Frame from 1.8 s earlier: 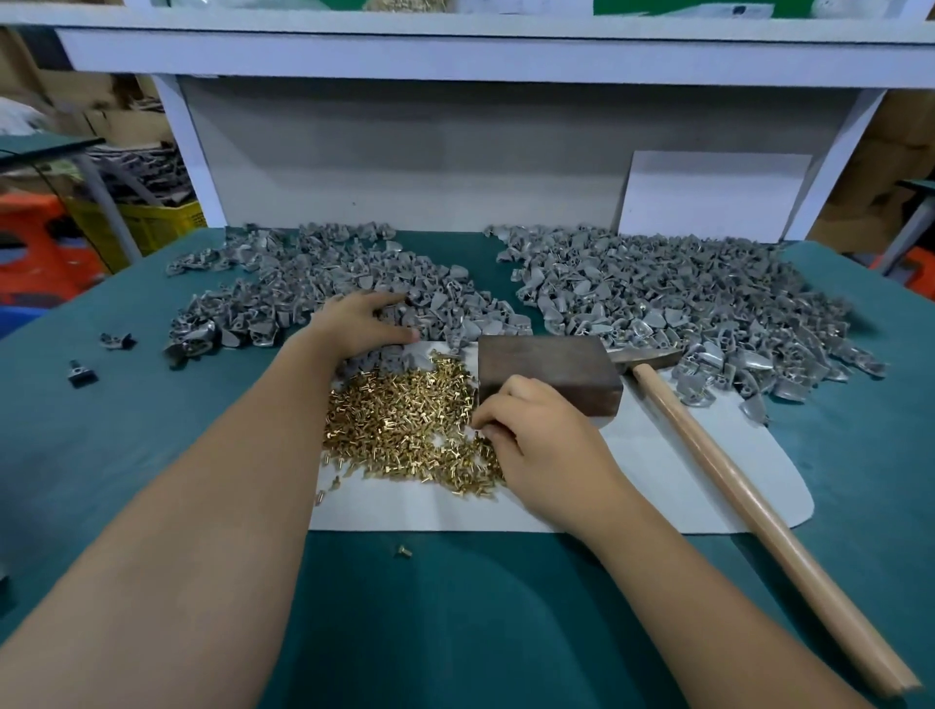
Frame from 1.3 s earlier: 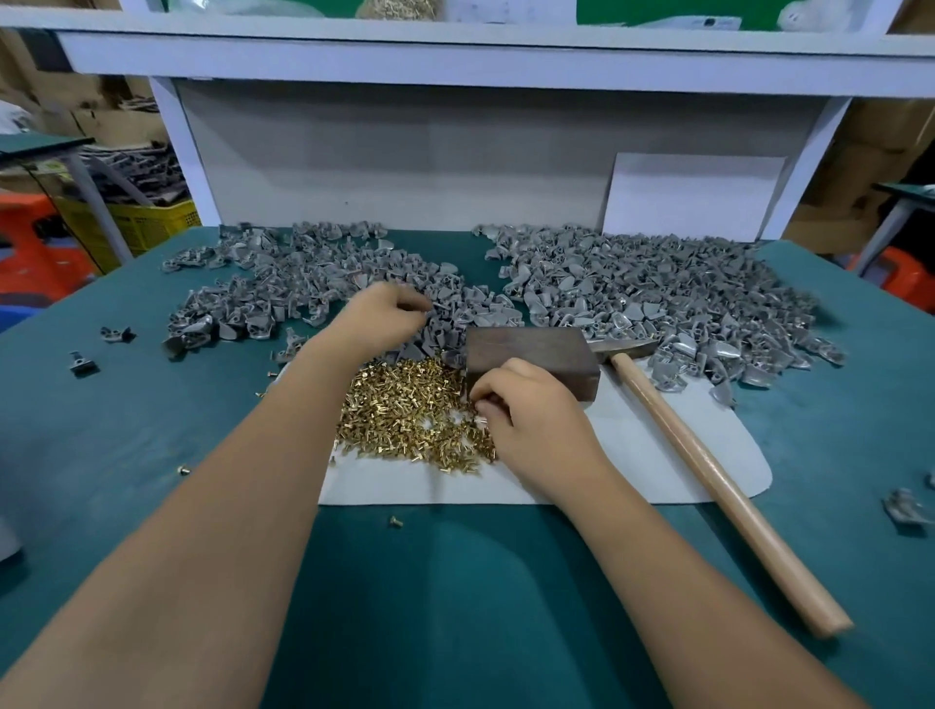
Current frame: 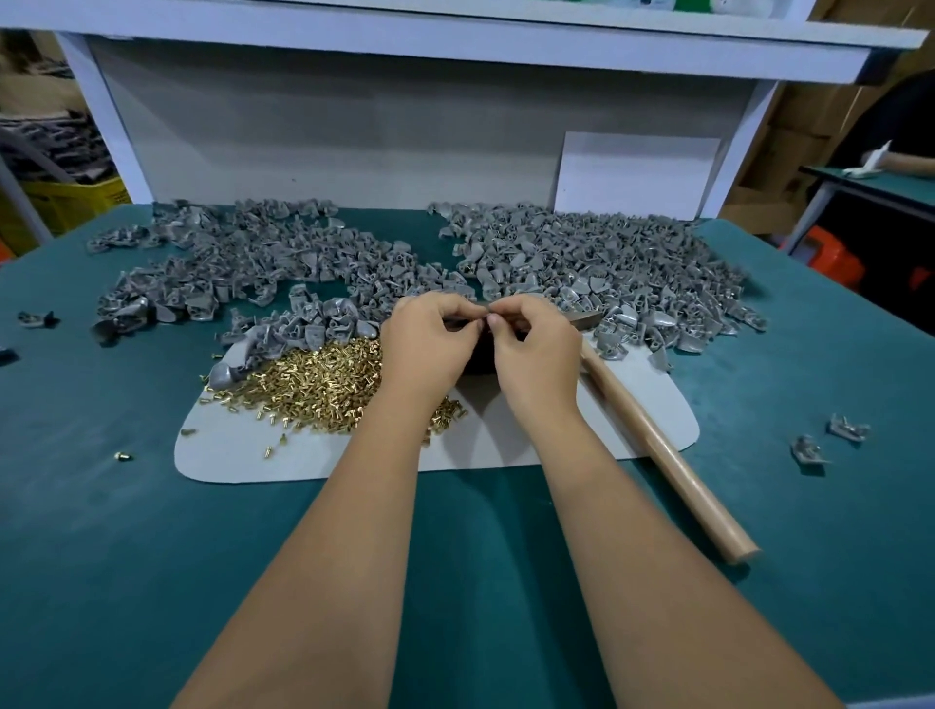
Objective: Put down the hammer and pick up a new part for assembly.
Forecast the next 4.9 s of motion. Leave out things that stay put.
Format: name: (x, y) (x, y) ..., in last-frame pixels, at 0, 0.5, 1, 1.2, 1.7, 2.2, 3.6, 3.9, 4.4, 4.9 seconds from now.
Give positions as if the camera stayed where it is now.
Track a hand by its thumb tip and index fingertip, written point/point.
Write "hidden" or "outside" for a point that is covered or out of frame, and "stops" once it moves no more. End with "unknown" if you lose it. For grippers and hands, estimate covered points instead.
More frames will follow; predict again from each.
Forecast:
right hand: (494, 318)/(483, 311) (495, 312)/(483, 304) (499, 314)/(487, 308) (498, 315)/(487, 308) (508, 312)/(495, 301) (505, 310)/(495, 312) (518, 296)/(501, 283) (499, 305)/(489, 305) (499, 312)/(491, 320) (497, 311)/(488, 318)

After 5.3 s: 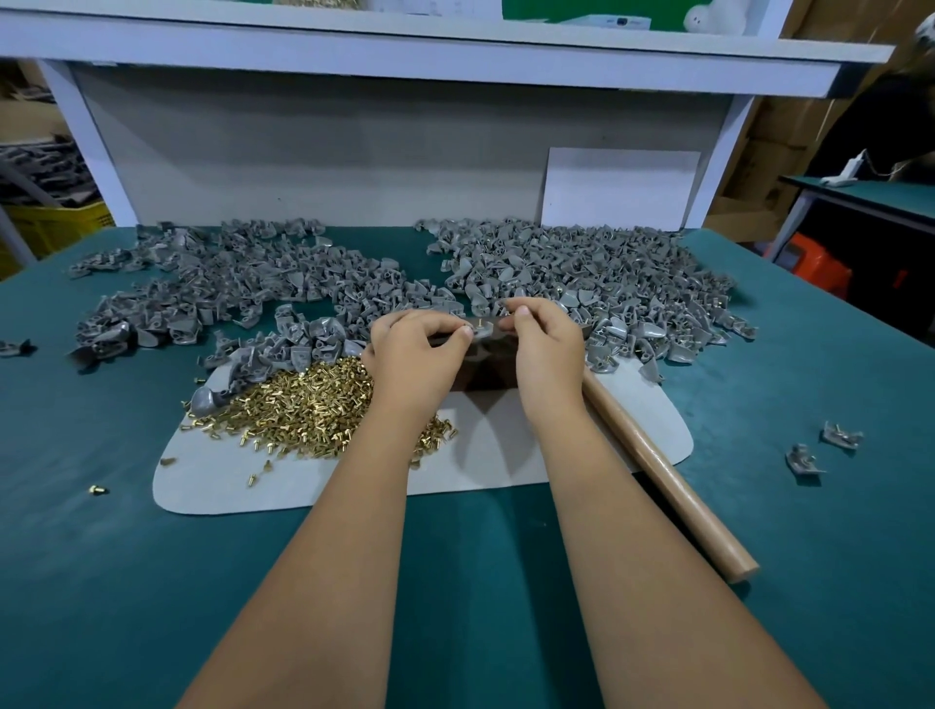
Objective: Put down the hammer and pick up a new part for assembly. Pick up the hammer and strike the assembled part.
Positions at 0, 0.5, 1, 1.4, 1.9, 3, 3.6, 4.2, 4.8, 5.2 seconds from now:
hammer with wooden handle: (643, 449) (643, 449) (643, 449) (643, 449) (619, 419) (610, 336) (617, 348) (611, 370) (612, 320) (618, 394)
left hand: (466, 321)/(473, 324) (461, 324)/(468, 323) (463, 326)/(468, 326) (458, 328)/(465, 325) (464, 331)/(468, 332) (469, 332)/(471, 338) (467, 331)/(471, 344) (468, 330)/(471, 337) stops
right hand: (523, 310)/(502, 302) (500, 317)/(482, 309) (478, 324)/(468, 327) (479, 323)/(470, 316) (587, 391)/(596, 369) (572, 327)/(551, 247) (583, 325)/(561, 253) (568, 352)/(533, 287) (577, 295)/(563, 241) (600, 367)/(600, 345)

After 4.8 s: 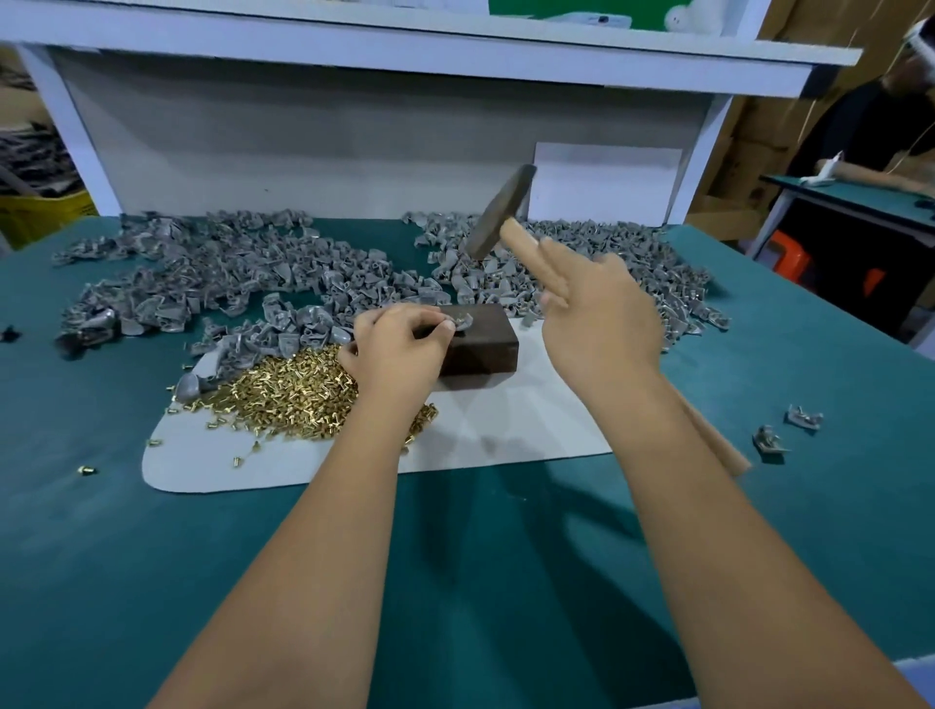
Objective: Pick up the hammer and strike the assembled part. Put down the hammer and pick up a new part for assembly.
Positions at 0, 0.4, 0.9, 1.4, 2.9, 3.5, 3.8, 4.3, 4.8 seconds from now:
hammer with wooden handle: (587, 304) (595, 378) (599, 391) (619, 423) stops
small gray metal clip: (462, 322) (458, 321) (462, 323) (485, 328) hidden hidden hidden hidden hidden
left hand: (449, 315)/(455, 321) (446, 313)/(455, 322) (448, 313)/(454, 324) (475, 315)/(480, 324) (330, 341)/(350, 323) (322, 326)/(346, 313) (314, 317)/(334, 301) (439, 324)/(457, 303) (412, 332)/(453, 282)
right hand: (557, 284)/(544, 231) (581, 354)/(581, 334) (554, 352)/(565, 337) (484, 332)/(482, 319) (388, 398)/(373, 399) (404, 367)/(385, 357) (438, 342)/(419, 319) (498, 316)/(490, 309) (490, 320)/(483, 311)

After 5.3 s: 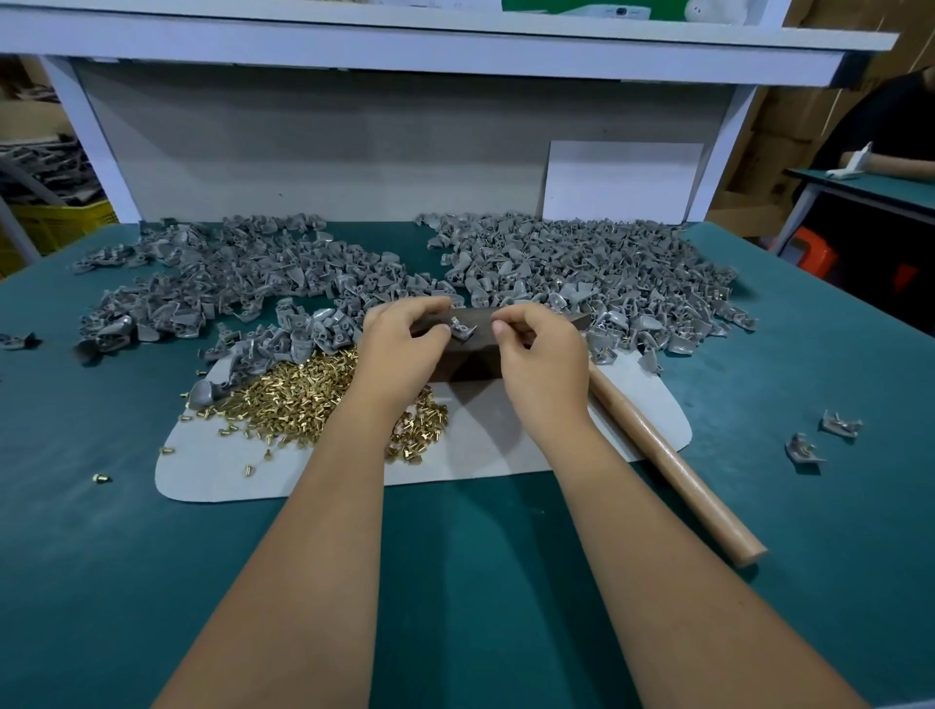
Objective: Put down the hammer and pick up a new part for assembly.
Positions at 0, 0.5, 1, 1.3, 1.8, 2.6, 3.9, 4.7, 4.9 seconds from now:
hammer with wooden handle: (646, 434) (646, 434) (646, 434) (646, 434) (646, 434) (646, 434) (646, 434) (631, 368) (612, 335)
left hand: (444, 327)/(456, 298) (461, 333)/(470, 326) (465, 333)/(471, 323) stops
right hand: (500, 322)/(488, 318) (480, 318)/(473, 321) (478, 320)/(470, 326) (477, 319)/(471, 324) (474, 321)/(469, 323) (505, 313)/(482, 301) (499, 305)/(492, 294) (609, 349)/(620, 326) (571, 308)/(558, 270)

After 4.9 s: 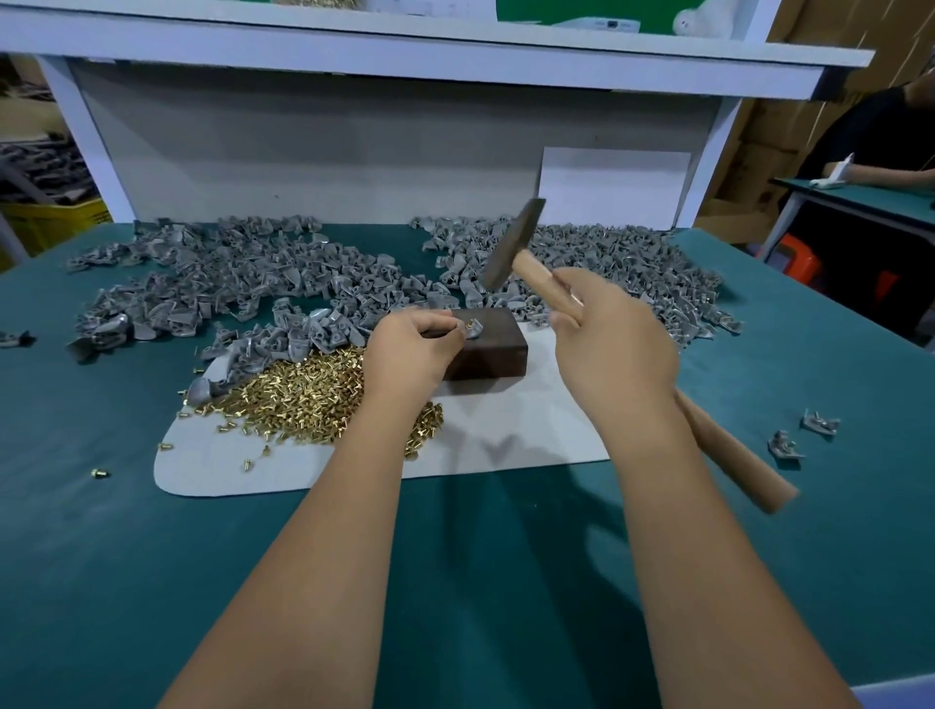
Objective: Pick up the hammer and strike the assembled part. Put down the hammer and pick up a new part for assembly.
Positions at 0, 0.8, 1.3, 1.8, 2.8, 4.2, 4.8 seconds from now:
hammer with wooden handle: (602, 333) (587, 353) (588, 325) (579, 361) (590, 324) (617, 367) (624, 407)
right hand: (564, 308)/(551, 272) (543, 327)/(520, 280) (546, 297)/(531, 237) (536, 331)/(507, 270) (552, 305)/(531, 242) (587, 322)/(589, 316) (590, 361)/(588, 363)

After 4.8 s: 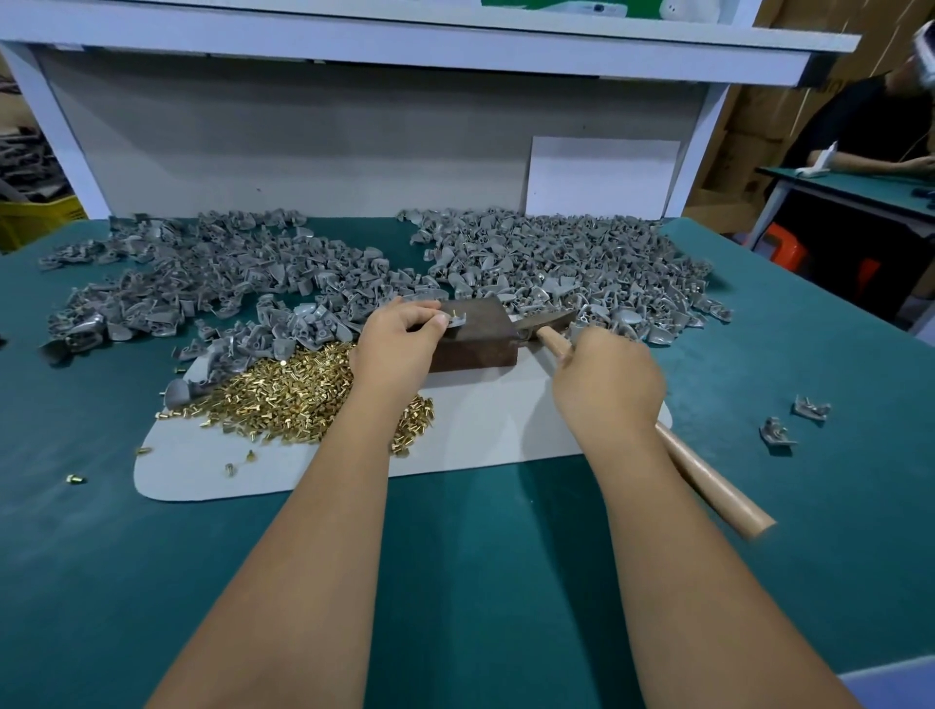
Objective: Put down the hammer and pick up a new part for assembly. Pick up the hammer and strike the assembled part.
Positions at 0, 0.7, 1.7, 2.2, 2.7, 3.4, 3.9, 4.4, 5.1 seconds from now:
hammer with wooden handle: (617, 398) (634, 428) (634, 428) (634, 428) (634, 428) (615, 351) (588, 344) (578, 347) (586, 346)
left hand: (437, 310)/(447, 312) (446, 318)/(456, 315) (443, 313)/(455, 311) (443, 314)/(449, 314) (451, 314)/(458, 313) stops
right hand: (582, 353)/(580, 355) (461, 307)/(463, 317) (479, 305)/(465, 315) (478, 303)/(462, 309) (497, 301)/(479, 293) (579, 323)/(586, 307) (541, 313)/(520, 264) (536, 325)/(509, 266) (538, 325)/(510, 269)

